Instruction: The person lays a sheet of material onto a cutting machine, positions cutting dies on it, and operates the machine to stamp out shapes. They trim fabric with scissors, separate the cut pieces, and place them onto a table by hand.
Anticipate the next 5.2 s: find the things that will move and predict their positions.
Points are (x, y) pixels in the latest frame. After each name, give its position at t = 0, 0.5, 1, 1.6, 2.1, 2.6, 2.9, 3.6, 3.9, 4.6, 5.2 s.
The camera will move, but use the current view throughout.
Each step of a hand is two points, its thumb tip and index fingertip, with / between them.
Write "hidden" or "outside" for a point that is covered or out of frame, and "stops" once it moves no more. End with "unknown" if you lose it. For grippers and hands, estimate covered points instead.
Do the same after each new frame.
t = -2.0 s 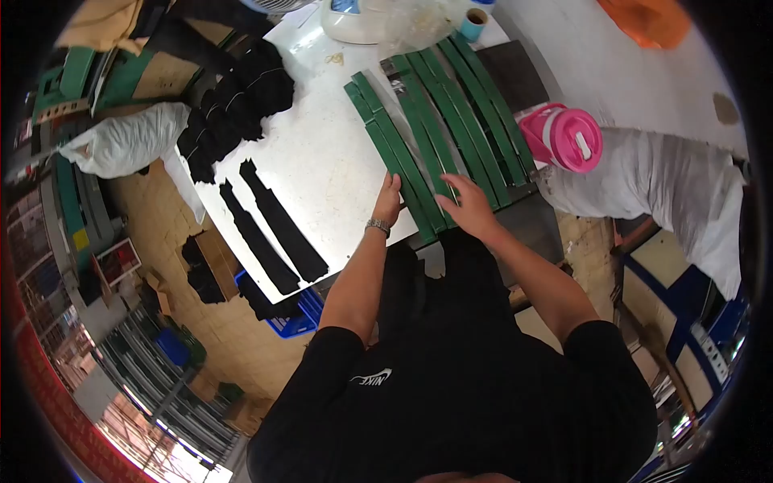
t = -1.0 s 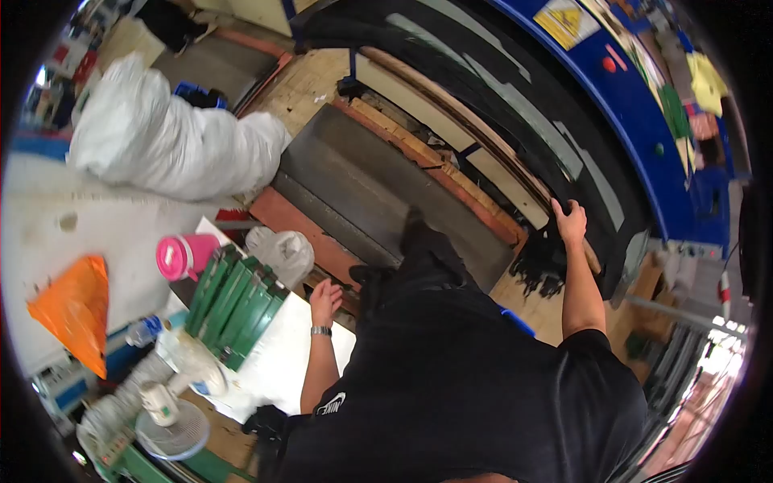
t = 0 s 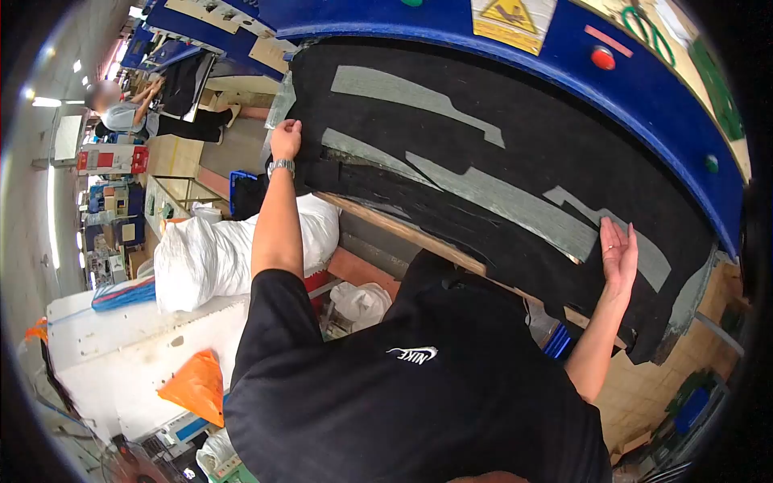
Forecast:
black sheet of material: (483, 181) (463, 176) (464, 169) (487, 170) (529, 191) (555, 203) (525, 192) (516, 207) (526, 207) (539, 185) (500, 191)
left hand: (300, 122)/(293, 123) (305, 106)/(293, 116) (292, 111)/(285, 118) (273, 151)/(267, 154) (459, 217)/(456, 198) (474, 235)/(470, 210) (478, 232)/(468, 209) (473, 248)/(457, 249) (468, 250)/(452, 250) (472, 242)/(462, 225) unknown
right hand: (630, 224)/(613, 220) (618, 200)/(613, 206) (609, 205)/(610, 222) (586, 251)/(581, 263) (637, 343)/(641, 353) (628, 371)/(631, 374) (700, 226)/(705, 231) (703, 217)/(709, 221) (652, 189)/(664, 168) (535, 268)/(526, 244) unknown

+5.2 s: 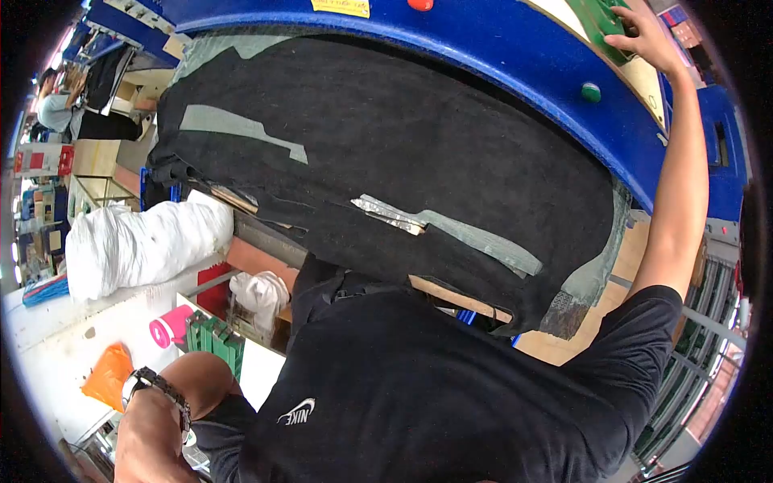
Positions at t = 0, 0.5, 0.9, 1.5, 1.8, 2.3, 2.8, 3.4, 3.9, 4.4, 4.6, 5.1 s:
green polygonal cutting die: (600, 24) (562, 69) (394, 149) (383, 152) stops
green polygonal cutting die: hidden (601, 28) (601, 28) (601, 28) (601, 28) (601, 28) (601, 28) (551, 112) (505, 176) (470, 173) (469, 171) (503, 185)
right hand: (611, 42)/(618, 15) (607, 102)/(576, 48) (431, 203)/(405, 168) (398, 213)/(417, 165) (400, 208)/(422, 162) (402, 208)/(423, 162) (536, 89)/(563, 58) (627, 59)/(636, 28) (526, 243)/(520, 200) (504, 226)/(490, 189) (504, 220)/(488, 185) (493, 240)/(505, 203)

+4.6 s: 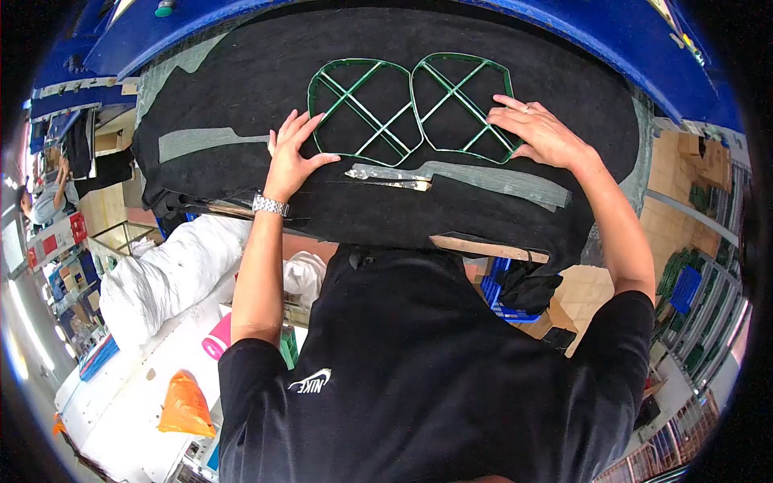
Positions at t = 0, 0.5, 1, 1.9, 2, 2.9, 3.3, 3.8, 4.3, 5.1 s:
green polygonal cutting die: (465, 106) (508, 114) (524, 116) (488, 104) (483, 105) (482, 106) (504, 118) (506, 120) (505, 117) (476, 108)
left hand: (336, 159)/(322, 116) (336, 159)/(321, 116) (335, 159)/(321, 116) (335, 159)/(321, 116) (333, 159)/(321, 115) (335, 160)/(322, 115) (320, 143)/(317, 102) (317, 131)/(327, 91) (331, 140)/(325, 90) (330, 137)/(327, 88)
right hand: (519, 155)/(491, 119) (511, 180)/(515, 135) (562, 115)/(576, 113) (522, 152)/(522, 145) (510, 156)/(511, 151) (507, 158)/(510, 154) (529, 169)/(530, 165) (528, 168)/(534, 161) (527, 169)/(538, 150) (499, 162)/(512, 143)

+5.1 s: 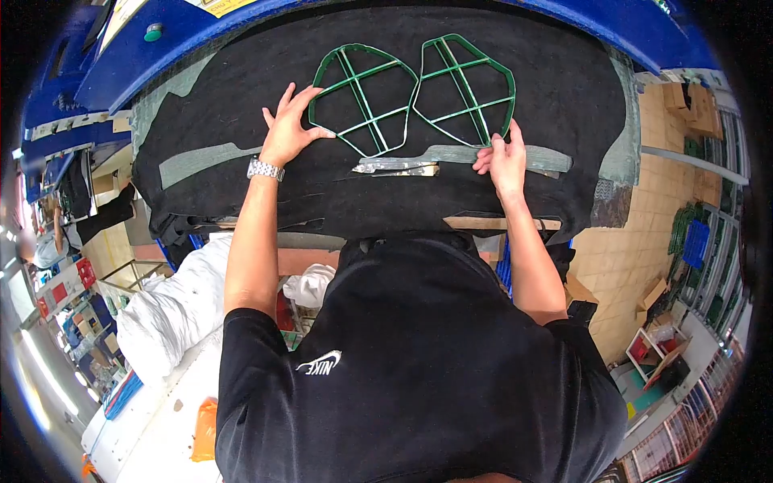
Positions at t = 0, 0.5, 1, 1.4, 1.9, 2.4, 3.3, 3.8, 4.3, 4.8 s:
green polygonal cutting die: (362, 99) (362, 99) (362, 99) (361, 99) (361, 99) (362, 87) (366, 65) (369, 60) (379, 70) (376, 68)
green polygonal cutting die: (465, 89) (464, 89) (467, 95) (468, 97) (468, 95) (469, 97) (525, 87) (525, 87) (524, 88) (479, 96)
right hand: (496, 136)/(505, 117) (499, 132)/(506, 112) (513, 126)/(515, 105) (515, 123)/(515, 103) (517, 119)/(517, 99) (518, 121)/(517, 101) (552, 131)/(556, 117) (552, 132)/(556, 118) (551, 131)/(558, 116) (507, 144)/(522, 124)

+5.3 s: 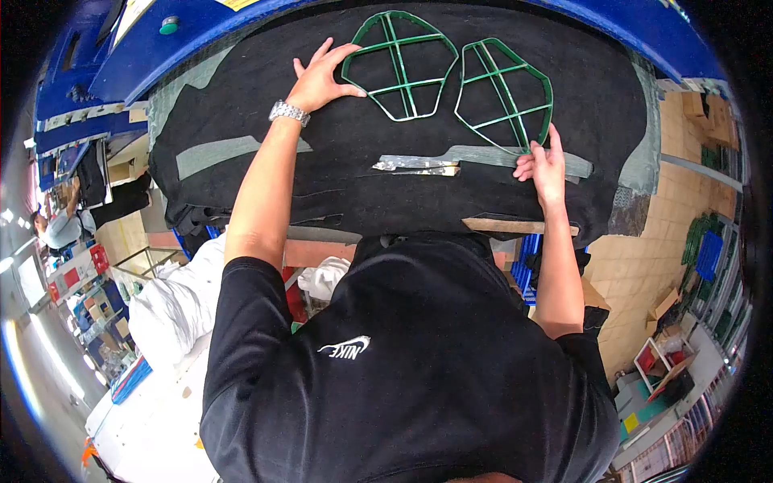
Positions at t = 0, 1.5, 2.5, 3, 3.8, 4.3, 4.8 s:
green polygonal cutting die: (400, 65) (247, 135) (234, 140) (234, 140) (351, 63) (495, 94) (484, 91)
green polygonal cutting die: (504, 95) (352, 108) (337, 117) (338, 115) (387, 101) stops
left hand: (361, 97)/(358, 50) (244, 177)/(213, 150) (322, 137)/(313, 119) (289, 137)/(274, 119) (377, 142)/(366, 89) (461, 147)/(491, 118) (462, 147)/(481, 114)
right hand: (534, 142)/(544, 123) (434, 90)/(422, 67) (409, 140)/(424, 92) (410, 141)/(425, 91) (514, 116)/(524, 98) (536, 121)/(541, 108) (532, 110)/(533, 96)

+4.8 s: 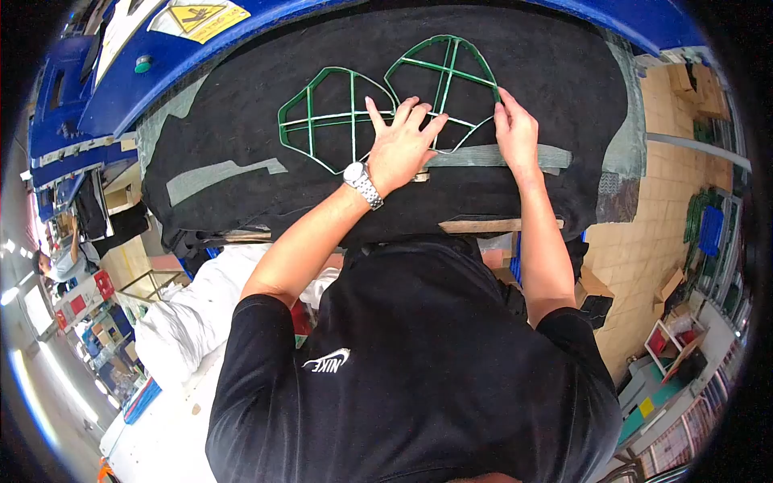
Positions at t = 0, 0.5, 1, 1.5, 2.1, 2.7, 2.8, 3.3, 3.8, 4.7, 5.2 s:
green polygonal cutting die: (443, 93) (438, 93) (439, 93) (460, 97) (458, 97) (436, 71) (428, 67) (421, 65) (453, 66) (535, 94) (537, 94)
green polygonal cutting die: (336, 120) (334, 120) (336, 120) (334, 121) (335, 121) (329, 123) (327, 122) (326, 119) (336, 117) (349, 116) (351, 113)
left hand: (430, 152)/(444, 116) (387, 146)/(388, 132) stops
right hand: (500, 105)/(500, 90) (497, 102)/(497, 88) (486, 91)/(494, 78) (499, 130)/(505, 113) (492, 132)/(506, 117) (483, 55)/(469, 32) (474, 47)/(458, 26) (466, 47)/(448, 26) (501, 66)/(498, 48) (561, 134)/(568, 124) (563, 130)/(568, 122)

